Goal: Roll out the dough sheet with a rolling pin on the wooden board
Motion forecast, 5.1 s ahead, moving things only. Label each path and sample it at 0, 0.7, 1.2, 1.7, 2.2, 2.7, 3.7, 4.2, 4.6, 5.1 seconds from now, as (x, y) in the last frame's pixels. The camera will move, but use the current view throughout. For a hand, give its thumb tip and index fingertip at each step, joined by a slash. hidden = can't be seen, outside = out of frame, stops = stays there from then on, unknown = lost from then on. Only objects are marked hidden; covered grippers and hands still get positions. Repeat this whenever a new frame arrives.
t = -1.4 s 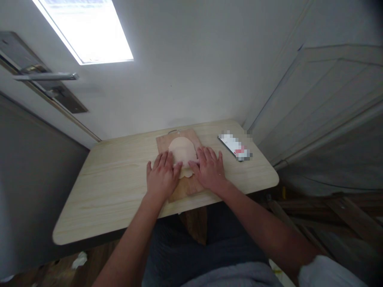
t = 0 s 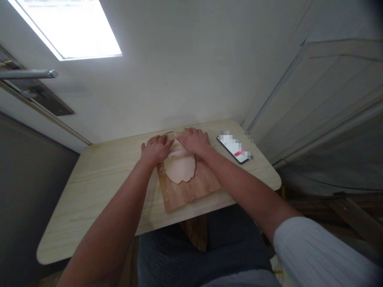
wooden rolling pin: (178, 153) (179, 157) (184, 167) (183, 166) (181, 161) (180, 157) (179, 153) (180, 157) (182, 163) (183, 162)
pale dough sheet: (180, 163) (182, 168) (186, 176) (185, 177) (184, 175) stops
wooden cutting board: (186, 167) (187, 174) (191, 183) stops
left hand: (172, 141)/(168, 137) (171, 146)/(169, 143) (174, 155)/(170, 150) (175, 157)/(171, 153) (173, 148)/(169, 147) (170, 140)/(167, 144) (167, 132)/(163, 138) (170, 143)/(167, 147) (172, 153)/(168, 150) (175, 160)/(169, 149)
right hand: (176, 135)/(185, 131) (176, 139)/(184, 134) (186, 147)/(191, 140) (185, 151)/(192, 143) (181, 144)/(189, 139) (180, 137)/(189, 135) (181, 129)/(189, 132) (182, 137)/(191, 139) (189, 146)/(194, 141) (188, 153)/(193, 142)

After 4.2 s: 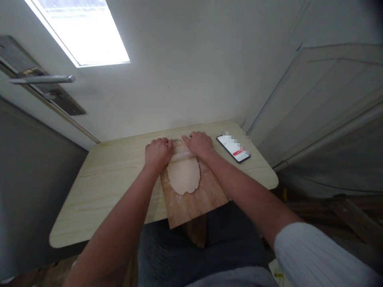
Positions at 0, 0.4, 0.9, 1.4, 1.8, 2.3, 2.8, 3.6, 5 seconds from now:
wooden rolling pin: (181, 155) (182, 161) (183, 160) (182, 153) (180, 151) (179, 148) (178, 147) (180, 148) (182, 156)
left hand: (172, 142)/(168, 146) (172, 150)/(169, 149) (175, 157)/(170, 148) (174, 147)/(171, 144) (173, 144)/(172, 142) (171, 141)/(172, 140) (172, 137)/(169, 136) (171, 139)/(171, 140) (174, 150)/(171, 149)
right hand: (183, 136)/(191, 139) (189, 144)/(194, 140) (188, 151)/(193, 141) (185, 142)/(191, 142) (181, 138)/(189, 137) (180, 135)/(188, 135) (179, 131)/(188, 131) (181, 134)/(189, 134) (187, 146)/(193, 143)

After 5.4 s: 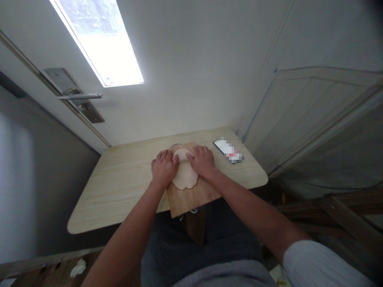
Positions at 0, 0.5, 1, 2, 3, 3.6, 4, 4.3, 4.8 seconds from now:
wooden rolling pin: (183, 158) (185, 163) (183, 160) (182, 158) (185, 167) (185, 165) (184, 165) (185, 166) (186, 169)
left hand: (177, 156)/(173, 153) (178, 168)/(172, 159) (173, 158)/(173, 155) (172, 154)/(169, 152) (178, 170)/(173, 163) (174, 167)/(173, 163) (169, 152)/(168, 152) (171, 153)/(170, 153) (174, 158)/(171, 153)
right hand: (188, 154)/(193, 150) (190, 163)/(196, 154) (190, 151)/(194, 149) (188, 146)/(189, 145) (192, 161)/(195, 154) (193, 157)/(196, 150) (186, 149)/(190, 144) (187, 150)/(190, 144) (190, 156)/(194, 147)

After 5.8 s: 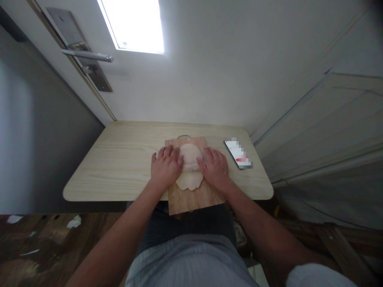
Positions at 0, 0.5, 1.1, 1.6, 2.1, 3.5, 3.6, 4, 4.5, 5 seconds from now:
wooden rolling pin: (190, 167) (190, 169) (191, 173) (190, 170) (189, 164) (188, 158) (189, 159) (188, 162) (189, 164) (189, 168)
left hand: (182, 157)/(179, 150) (183, 161)/(180, 153) (184, 169)/(181, 159) (183, 164)/(181, 155) (183, 153)/(181, 146) (181, 142)/(179, 142) (181, 144)/(179, 142) (182, 149)/(180, 143) (184, 155)/(180, 147) (185, 163)/(181, 154)
right hand: (199, 158)/(203, 149) (200, 162)/(203, 153) (201, 171)/(207, 159) (200, 166)/(205, 156) (198, 154)/(203, 145) (192, 143)/(199, 135) (192, 144)/(200, 135) (194, 150)/(201, 140) (194, 156)/(201, 146) (195, 165)/(201, 153)

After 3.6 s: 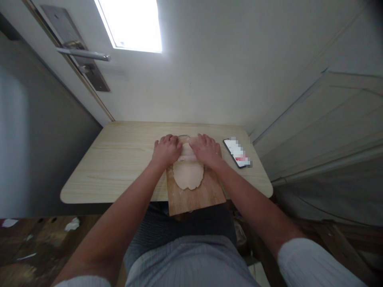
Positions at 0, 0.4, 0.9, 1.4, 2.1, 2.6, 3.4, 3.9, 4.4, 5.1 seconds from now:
wooden rolling pin: (188, 159) (188, 162) (188, 164) (188, 168) (188, 163) (189, 163) (190, 167) (191, 170) (191, 172) (191, 176)
left hand: (181, 143)/(178, 142) (181, 149)/(179, 143) (183, 155)/(179, 147) (184, 162)/(180, 154) (182, 147)/(178, 142) (182, 147)/(179, 143) (184, 156)/(180, 148) (185, 160)/(180, 150) (186, 164)/(181, 154) (187, 172)/(185, 161)
right hand: (191, 143)/(199, 135) (193, 150)/(200, 139) (193, 156)/(201, 146) (194, 165)/(200, 153) (194, 148)/(200, 141) (192, 147)/(200, 139) (196, 156)/(200, 146) (197, 161)/(203, 150) (197, 165)/(203, 155) (199, 175)/(205, 161)

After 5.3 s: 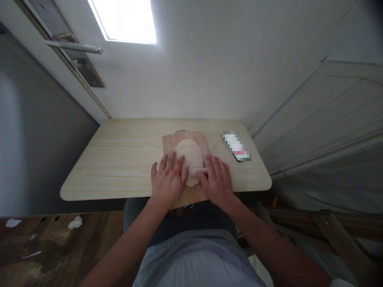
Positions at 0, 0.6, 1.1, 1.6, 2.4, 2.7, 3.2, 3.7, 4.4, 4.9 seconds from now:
wooden rolling pin: (191, 171) (191, 178) (191, 181) (191, 182) (190, 168) (189, 164) (187, 159) (186, 154) (186, 152) (187, 156)
left hand: (187, 168)/(185, 157) (187, 180)/(186, 165) (188, 189)/(186, 171) (189, 191)/(187, 173) (185, 162)/(183, 151) (184, 156)/(181, 146) (181, 146)/(180, 141) (178, 135)/(175, 139) (178, 132)/(175, 134) (181, 141)/(178, 136)
right hand: (199, 172)/(205, 157) (200, 185)/(207, 166) (201, 192)/(208, 172) (204, 192)/(208, 173) (196, 160)/(200, 149) (194, 153)/(198, 144) (190, 145)/(194, 135) (187, 136)/(194, 130) (189, 132)/(196, 131) (191, 137)/(199, 133)

